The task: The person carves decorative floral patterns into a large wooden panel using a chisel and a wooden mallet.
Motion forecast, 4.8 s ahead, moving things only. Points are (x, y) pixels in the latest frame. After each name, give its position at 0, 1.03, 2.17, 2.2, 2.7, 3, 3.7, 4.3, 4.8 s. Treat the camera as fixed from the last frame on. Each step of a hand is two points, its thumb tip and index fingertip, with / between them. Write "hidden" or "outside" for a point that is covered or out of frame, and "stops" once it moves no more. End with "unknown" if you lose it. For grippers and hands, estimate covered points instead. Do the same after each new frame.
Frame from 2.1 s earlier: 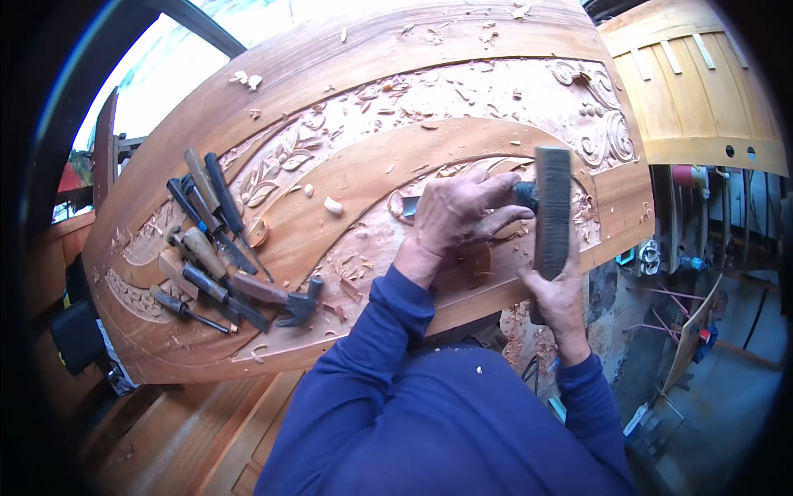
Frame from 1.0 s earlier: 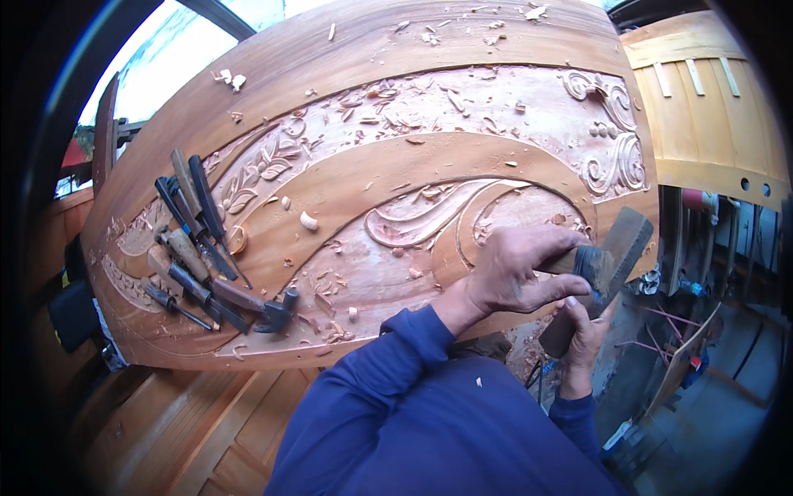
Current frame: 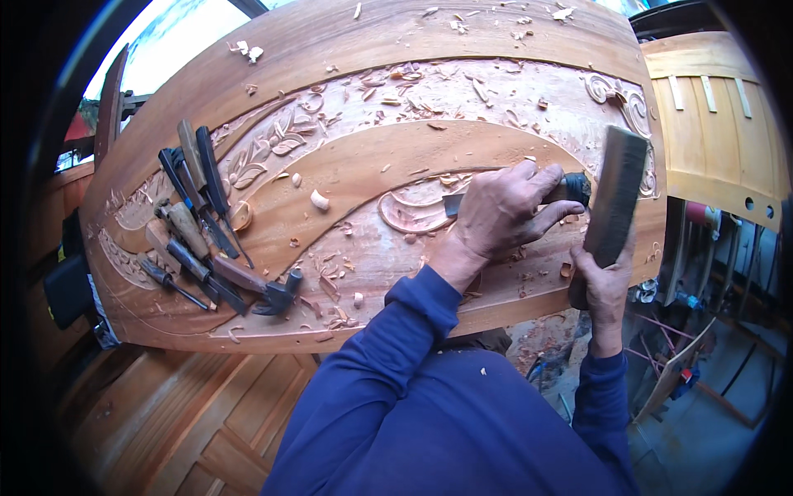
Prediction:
wide chisel with dark-wrapped wooden handle: (518, 197) (511, 199) (502, 216) (502, 217) (502, 216) (490, 218) (499, 220) (505, 238) (493, 229)
dark wooden block mallet: (611, 216) (614, 218) (611, 253) (614, 254) (613, 254) (595, 253) (584, 264) (613, 283) (571, 275)
left hand: (573, 216)/(555, 175) (562, 218)/(547, 175) (563, 241)/(539, 210) (564, 240)/(539, 208) (560, 241)/(539, 205) (547, 246)/(533, 207) (551, 247)/(536, 212) (557, 281)/(541, 244) (543, 264)/(532, 226)
right hand: (573, 255)/(607, 210) (572, 247)/(612, 210) (568, 283)/(609, 250) (571, 283)/(612, 251) (574, 270)/(607, 248) (551, 279)/(598, 246) (543, 293)/(589, 261) (578, 294)/(619, 276) (529, 304)/(581, 271)

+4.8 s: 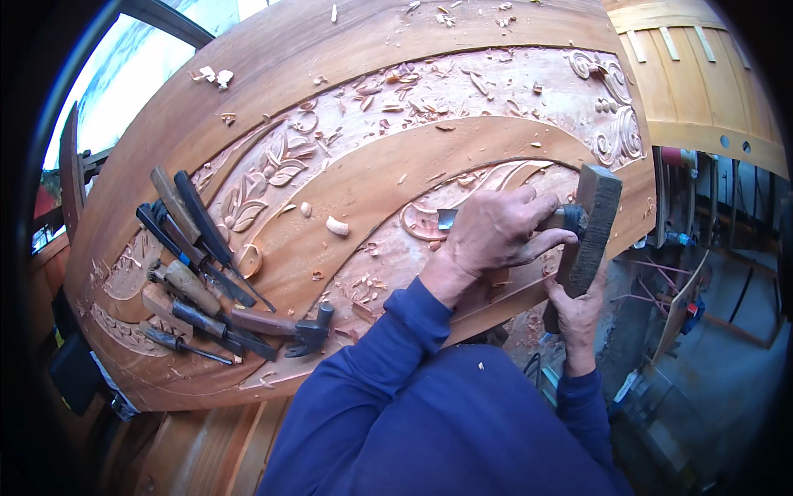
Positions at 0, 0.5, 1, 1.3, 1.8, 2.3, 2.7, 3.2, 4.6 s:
wide chisel with dark-wrapped wooden handle: (513, 219) (509, 221) (505, 223) (504, 228) (502, 226) (480, 322) (433, 312) (429, 302) (531, 265)
dark wooden block mallet: (585, 246) (610, 263) (569, 257) (568, 260) (592, 274) (602, 249) (588, 205) (602, 164) (626, 166)
left hand: (566, 244)/(549, 209) (558, 248)/(544, 214) (555, 248)/(541, 215) (553, 254)/(543, 220) (548, 255)/(542, 221) (529, 345)/(523, 310) (448, 311)/(470, 277) (442, 300)/(461, 266) (554, 245)/(559, 206)
right hand: (552, 280)/(592, 240) (575, 279)/(605, 256) (538, 284)/(585, 251) (532, 288)/(581, 254) (556, 292)/(592, 264) (574, 261)/(597, 237) (568, 237)/(605, 198) (584, 184)/(631, 154) (616, 224)/(619, 169)

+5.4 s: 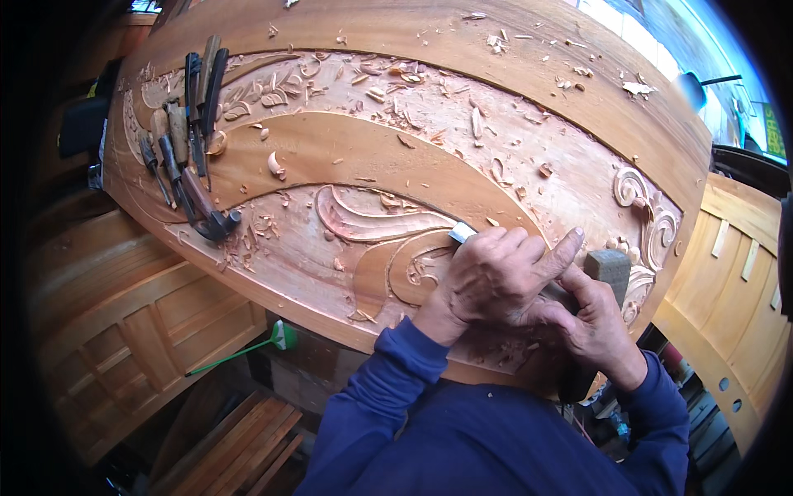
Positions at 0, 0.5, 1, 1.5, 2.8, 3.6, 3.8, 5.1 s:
wide chisel with dark-wrapped wooden handle: (520, 270) (484, 272) (524, 264) (519, 266) (521, 264) (516, 256) (517, 256) (515, 248)
left hand: (567, 326)/(579, 226) (549, 325)/(536, 227) (578, 299)/(565, 232) (559, 271)/(537, 242) (551, 260)/(540, 236) (537, 229)/(529, 239) (539, 225)/(527, 236) (571, 257)/(549, 211)
right hand: (534, 315)/(534, 267) (527, 314)/(508, 283) (554, 296)/(543, 275) (543, 288)/(543, 275) (545, 287)/(542, 274) (615, 281)/(590, 266) (606, 279)/(586, 264) (549, 270)/(545, 240)

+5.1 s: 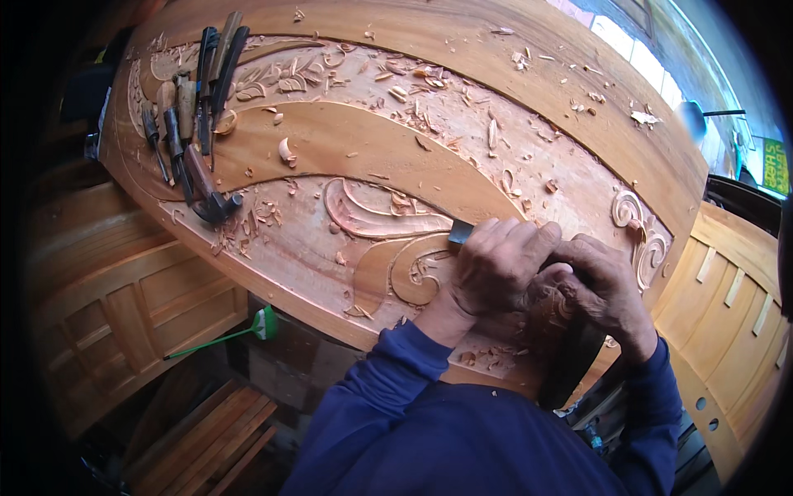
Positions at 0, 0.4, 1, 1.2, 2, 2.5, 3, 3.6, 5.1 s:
wide chisel with dark-wrapped wooden handle: (518, 258) (510, 254) (546, 299) (571, 328) (544, 234) (542, 257) (536, 249) (520, 237) (514, 222)
left hand: (570, 270)/(552, 226) (543, 236)/(538, 224) (571, 316)/(574, 275) (549, 358)/(572, 310) (548, 96)/(573, 119) (629, 176)/(629, 225) (599, 243)/(610, 251) (600, 236)/(588, 240) (606, 211)/(597, 216)
right hand: (548, 281)/(546, 253) (541, 275)/(536, 257) (585, 346)/(610, 281) (637, 367)/(641, 308) (609, 245)/(616, 243) (609, 259)/(614, 269) (607, 254)/(615, 263) (579, 236)/(589, 242) (585, 231)/(582, 216)

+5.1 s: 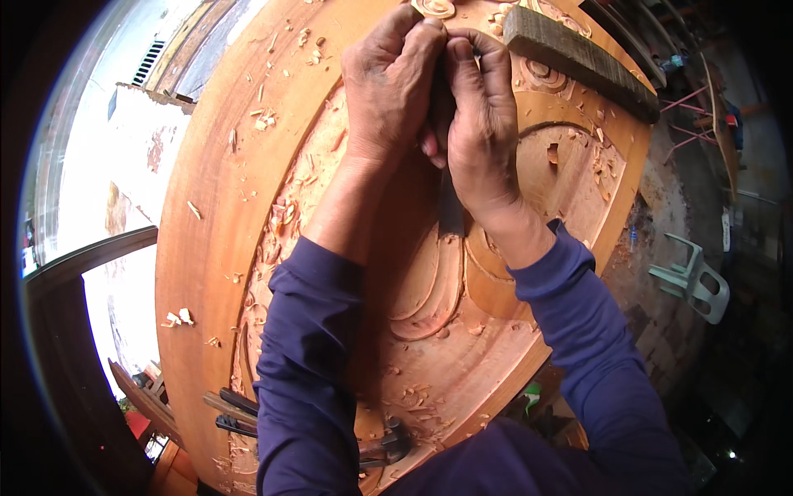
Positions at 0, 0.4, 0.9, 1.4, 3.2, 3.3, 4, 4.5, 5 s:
wide chisel with dark-wrapped wooden handle: (447, 139) (450, 143) (451, 166) (453, 195) (534, 184) (536, 180) (478, 170) (526, 184) (567, 265)
left hand: (430, 28)/(438, 39) (441, 27)/(449, 48) (445, 48)/(442, 73) (464, 69)/(439, 99) (445, 21)/(472, 68) (425, 13)/(457, 57) (406, 193)/(402, 163) (462, 379)/(436, 372) (624, 234)/(584, 183)
right hand: (457, 55)/(439, 56) (479, 52)/(452, 52) (489, 95)/(454, 86) (490, 103)/(464, 105) (590, 109)/(544, 102) (588, 103)/(543, 98) (521, 75)/(456, 62) (563, 141)/(557, 101) (674, 145)/(616, 96)

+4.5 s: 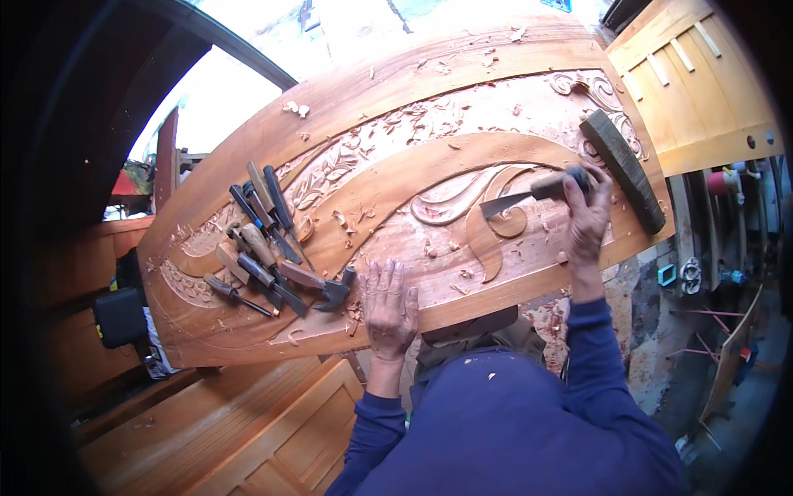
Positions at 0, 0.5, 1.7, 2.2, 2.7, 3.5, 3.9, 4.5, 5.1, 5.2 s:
wide chisel with dark-wrapped wooden handle: (539, 191) (532, 242) (506, 195) (503, 200) (499, 207) (519, 188) (506, 185) (503, 189) (492, 192) (511, 191)
dark wooden block mallet: (624, 170) (624, 170) (580, 176) (607, 188) (588, 210) (613, 198) (581, 176) (577, 177) (566, 179) (586, 175)
left hand: (413, 290)/(405, 265) (579, 253)/(566, 194) (552, 197)/(526, 170) (549, 207)/(524, 183) (547, 220)/(514, 201) (567, 192)/(548, 155) (551, 184)/(527, 156) (550, 190)/(526, 164) (545, 192)/(522, 166) (554, 192)/(532, 166)
right hand: (572, 178)/(584, 163) (639, 215)/(622, 181) (571, 217)/(585, 169) (573, 216)/(591, 185) (556, 244)/(587, 203) (589, 227)/(608, 198) (573, 211)/(593, 167) (563, 211)/(587, 163) (551, 218)/(572, 168) (562, 215)/(585, 168)

